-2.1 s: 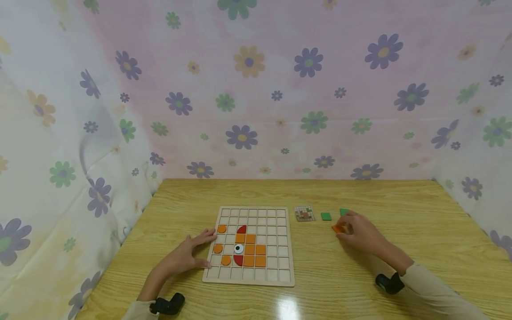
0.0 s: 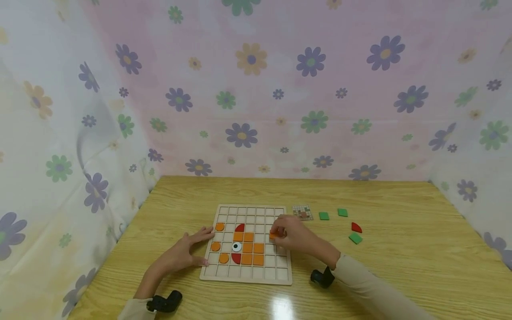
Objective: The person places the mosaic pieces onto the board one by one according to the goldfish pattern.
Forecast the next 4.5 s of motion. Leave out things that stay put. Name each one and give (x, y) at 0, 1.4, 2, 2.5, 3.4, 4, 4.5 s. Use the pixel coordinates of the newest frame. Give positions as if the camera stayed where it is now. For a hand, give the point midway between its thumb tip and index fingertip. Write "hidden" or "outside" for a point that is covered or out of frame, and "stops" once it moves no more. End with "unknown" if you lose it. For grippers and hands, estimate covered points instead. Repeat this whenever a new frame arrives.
orange square tile: (274, 236) (259, 238) stops
red quarter-circle tile: (356, 228) (356, 228) (357, 229) (358, 229) (368, 235) (339, 240) (317, 249)
right hand: (276, 239) (289, 243) (336, 236) (359, 232) (367, 239) (338, 245) (316, 256)

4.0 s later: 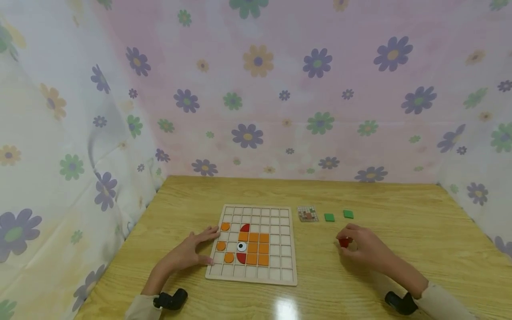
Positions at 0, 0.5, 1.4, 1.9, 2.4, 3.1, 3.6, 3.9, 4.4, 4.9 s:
red quarter-circle tile: (345, 242) (322, 250) (291, 255) (279, 257) (273, 259) stops
right hand: (344, 247) (322, 257) (290, 261) (278, 263) (274, 262) (292, 258) (328, 252) (343, 250) (363, 245) (366, 247)

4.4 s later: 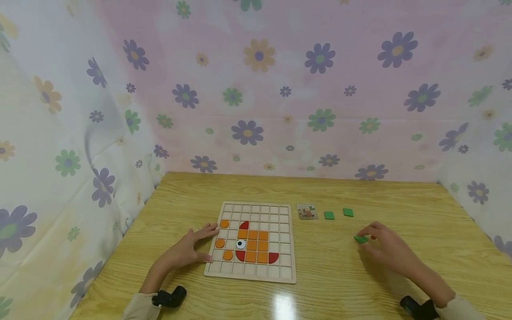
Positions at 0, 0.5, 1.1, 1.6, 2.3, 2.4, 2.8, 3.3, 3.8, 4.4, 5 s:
green square tile: (361, 239) (361, 239) (358, 238) (342, 234) (312, 222) (305, 221) (287, 220) (275, 219) stops
right hand: (363, 244) (366, 246) (362, 242) (348, 237) (317, 225) (310, 223) (292, 222) (279, 220) (278, 221) (303, 221) (329, 220)

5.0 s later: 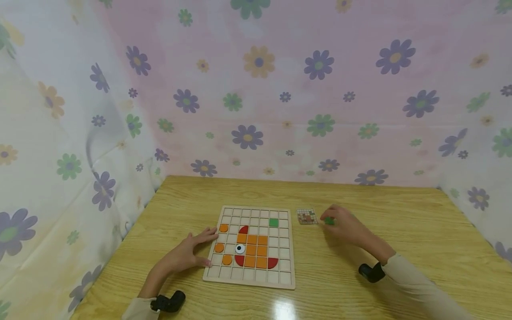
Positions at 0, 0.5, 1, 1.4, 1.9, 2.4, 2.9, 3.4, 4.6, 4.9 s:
green square tile: (347, 217) (347, 217) (348, 218) (345, 222) (333, 225) (316, 230) (297, 231) (282, 232) (273, 232) (273, 232)
right hand: (328, 225) (341, 223) (348, 222) (350, 225) (340, 227) (322, 233) (303, 233) (288, 234) (278, 235) (277, 235)

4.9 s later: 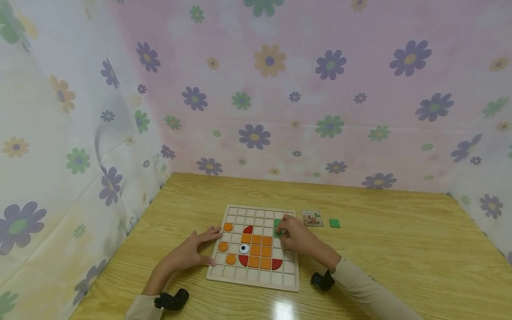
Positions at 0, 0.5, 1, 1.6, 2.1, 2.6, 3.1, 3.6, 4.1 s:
green square tile: (334, 223) (334, 223) (334, 223) (334, 223) (334, 223) (334, 223) (336, 224) (333, 224) (324, 230)
right hand: (282, 237) (287, 238) (304, 236) (325, 234) (340, 232) (345, 224) (341, 228) (339, 229) (330, 234)

